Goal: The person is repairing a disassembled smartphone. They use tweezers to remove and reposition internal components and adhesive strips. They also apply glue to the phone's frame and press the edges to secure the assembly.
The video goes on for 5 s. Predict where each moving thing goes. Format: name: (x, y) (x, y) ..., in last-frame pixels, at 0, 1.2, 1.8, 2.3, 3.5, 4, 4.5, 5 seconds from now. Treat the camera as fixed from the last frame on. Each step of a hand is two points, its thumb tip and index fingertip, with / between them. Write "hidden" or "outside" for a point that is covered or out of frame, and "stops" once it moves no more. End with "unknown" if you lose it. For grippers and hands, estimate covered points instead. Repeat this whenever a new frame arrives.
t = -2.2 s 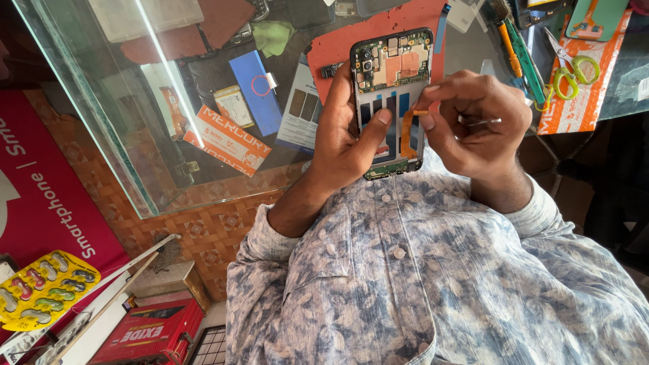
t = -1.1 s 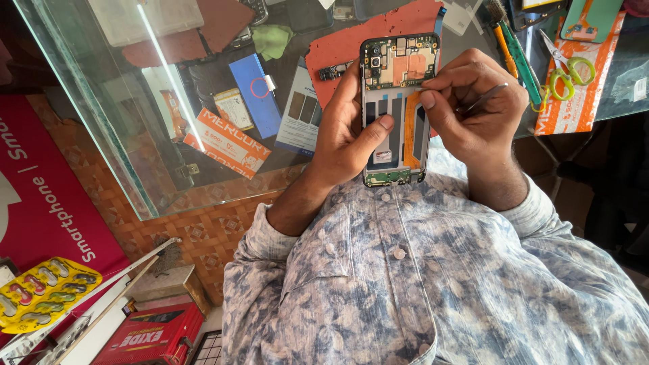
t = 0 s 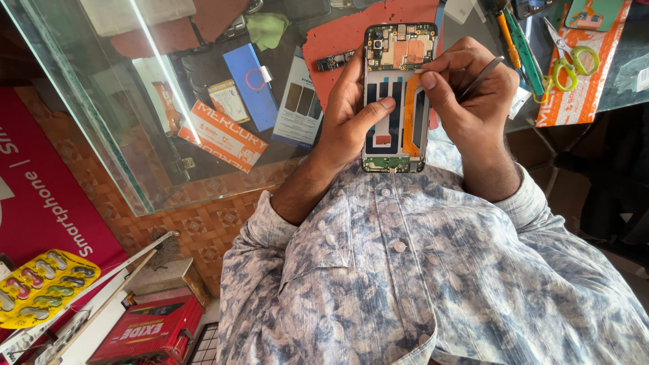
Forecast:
disassembled smartphone: (398, 98) (392, 97) (392, 93) (399, 93) (403, 92) (401, 98) (411, 102) (411, 103)
metal tweezers: (477, 81) (465, 110) (468, 119) (483, 99) (474, 79) (490, 100) (508, 123) (498, 103)
left hand: (388, 102)/(377, 37) (391, 96)/(381, 55) (400, 103)/(377, 42) (409, 110)/(384, 52) (412, 119)/(382, 42) (411, 106)/(393, 59) (416, 122)/(403, 81) (418, 125)/(406, 82)
right hand: (427, 73)/(432, 75) (409, 98)/(422, 88) (422, 92)/(432, 86) (425, 83)/(440, 82) (432, 67)/(446, 65) (436, 79)/(449, 76) (431, 98)/(462, 91) (439, 98)/(466, 86)

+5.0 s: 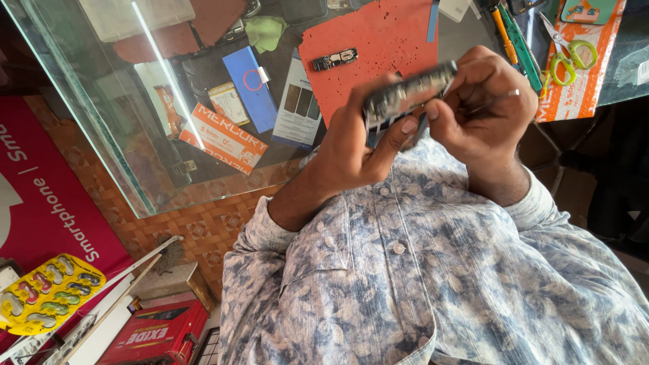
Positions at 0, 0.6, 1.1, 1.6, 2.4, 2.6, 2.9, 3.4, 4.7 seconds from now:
disassembled smartphone: (406, 103) (404, 95) (404, 93) (404, 95) (412, 134) (412, 139) (415, 141) (412, 119) (391, 83)
metal tweezers: (492, 101) (491, 59) (492, 66) (495, 72) (505, 142) (507, 148) (510, 150) (490, 125) (417, 99)
left hand: (413, 125)/(400, 83) (417, 127)/(380, 48) (417, 115)/(390, 61) (419, 107)/(404, 74) (423, 126)/(400, 116) (425, 139)/(399, 124) (427, 141)/(403, 128) (416, 127)/(400, 106) (389, 106)/(367, 48)
right hand: (433, 98)/(460, 86) (435, 68)/(450, 63) (436, 67)/(449, 69) (440, 79)/(455, 70) (441, 121)/(451, 103) (438, 114)/(451, 107) (439, 110)/(452, 110) (428, 108)/(451, 88) (404, 87)/(409, 106)

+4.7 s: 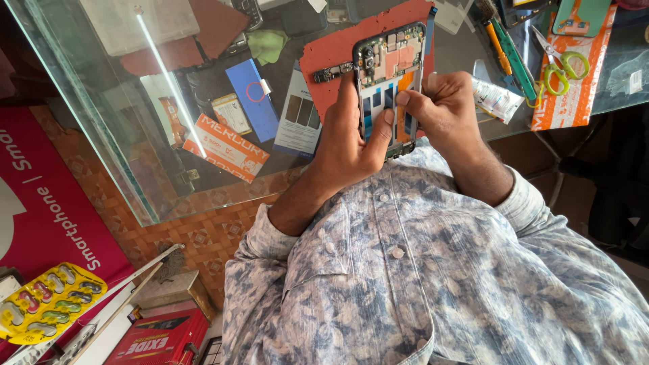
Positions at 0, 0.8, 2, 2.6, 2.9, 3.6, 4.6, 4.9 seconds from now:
disassembled smartphone: (389, 91) (384, 96) (374, 91) (351, 86) (345, 84) (361, 77) (370, 86) (364, 91)
metal tweezers: (416, 107) (440, 109) (428, 98) (451, 68) (442, 55) (468, 55) (414, 82) (431, 74)
left hand: (388, 113)/(366, 58) (380, 106)/(375, 68) (375, 101)/(370, 73) (311, 75)/(339, 54) (301, 78)/(356, 62) (315, 68)/(356, 44) (325, 80)/(362, 53) (319, 81)/(362, 62)
right hand: (402, 96)/(408, 114) (418, 121)/(412, 120) (395, 110)/(405, 109) (455, 50)/(447, 44) (438, 51)/(446, 33) (463, 55)/(462, 53) (396, 79)/(404, 71) (422, 64)/(427, 56)

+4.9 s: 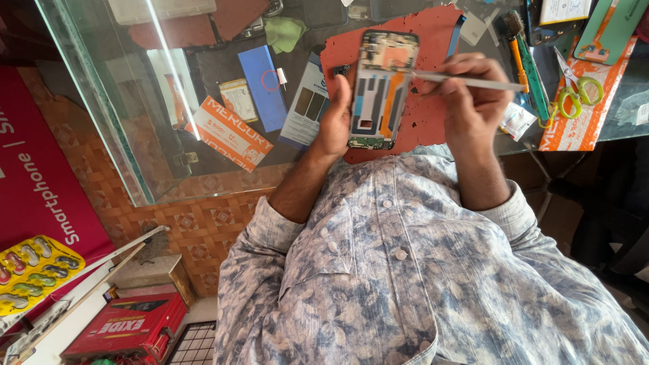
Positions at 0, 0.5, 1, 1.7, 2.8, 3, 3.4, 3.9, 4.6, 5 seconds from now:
disassembled smartphone: (381, 90) (276, 84) (295, 95) (353, 102) (365, 116) (373, 120) (390, 123) (391, 122) (391, 123) (379, 105)
metal tweezers: (461, 81) (476, 112) (419, 55) (420, 59) (446, 46) (461, 42) stops
left hand: (337, 75)/(382, 60) (233, 92)/(276, 51) (254, 97)/(303, 64) (311, 94)/(369, 75) (354, 100)/(368, 95) (366, 109)/(377, 97) (383, 124)/(381, 77) (385, 131)/(384, 79) (383, 104)/(391, 87) (365, 92)/(355, 65)
right hand: (446, 69)/(452, 62) (455, 84)/(455, 86) (432, 89)/(420, 67) (421, 89)/(420, 64) (452, 65)/(453, 49) (443, 71)/(447, 53) (412, 91)/(421, 57) (397, 105)/(409, 63) (403, 103)/(406, 65) (469, 64)/(478, 41)

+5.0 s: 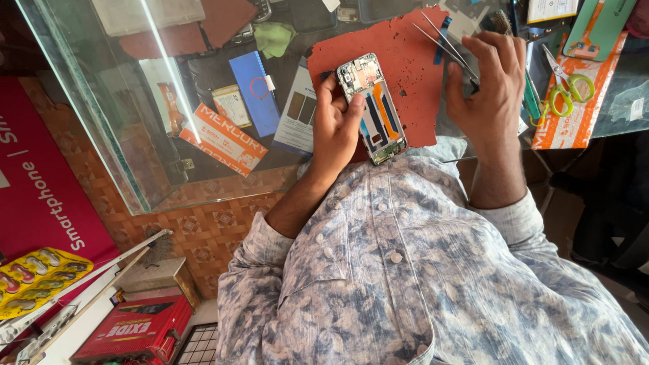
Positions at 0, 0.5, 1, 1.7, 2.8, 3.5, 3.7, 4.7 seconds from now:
disassembled smartphone: (372, 108) (384, 105) (399, 103) (405, 95) (401, 64) stops
yellow and white glue tube: (497, 113) (500, 106) (481, 91) (502, 94) (448, 138) (445, 139) (455, 139) (458, 132)
left hand: (357, 97)/(347, 70) (364, 109)/(342, 65) (374, 107)/(366, 69) (387, 104)/(392, 86) (379, 102)/(385, 88) stops
right hand: (459, 66)/(466, 44) (484, 122)/(511, 88) (472, 100)/(475, 78) (501, 102)/(507, 84) (460, 139)/(460, 121) (463, 150)/(460, 123) (467, 135)/(471, 122) (470, 131)/(473, 116)

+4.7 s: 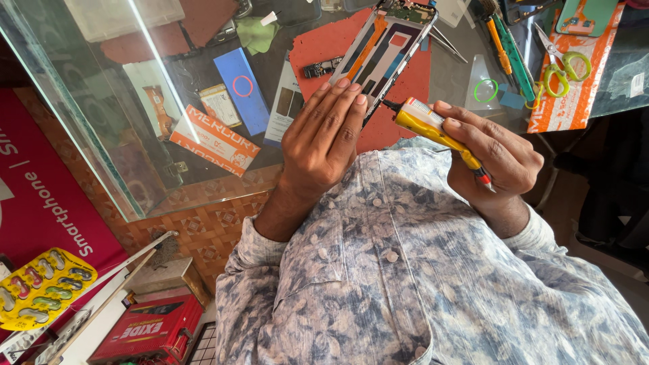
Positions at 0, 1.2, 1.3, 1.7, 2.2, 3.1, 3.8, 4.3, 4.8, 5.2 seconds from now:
disassembled smartphone: (377, 64) (378, 66) (377, 66) (378, 66) (373, 117) (341, 128) (364, 130) (367, 130) (388, 155) (390, 152)
yellow and white glue tube: (439, 133) (448, 140) (436, 144) (444, 140) (488, 35) (472, 23) stops
thin rubber band: hidden hidden hidden hidden hidden hidden hidden (518, 31) (415, 133) (418, 143)
left hand: (358, 109)/(363, 94) (356, 108)/(363, 96) (356, 108)/(363, 95) (357, 109)/(363, 96) (342, 131)/(346, 115) (307, 125)/(304, 121) (332, 116)/(328, 114) (340, 111)/(349, 94) (371, 142)/(377, 126) (371, 141)/(395, 116)
right hand: (454, 129)/(453, 116) (455, 130)/(462, 122) (445, 135)/(452, 128) (459, 131)/(458, 121) (473, 66)/(476, 11) (491, 14)/(491, 18) unknown

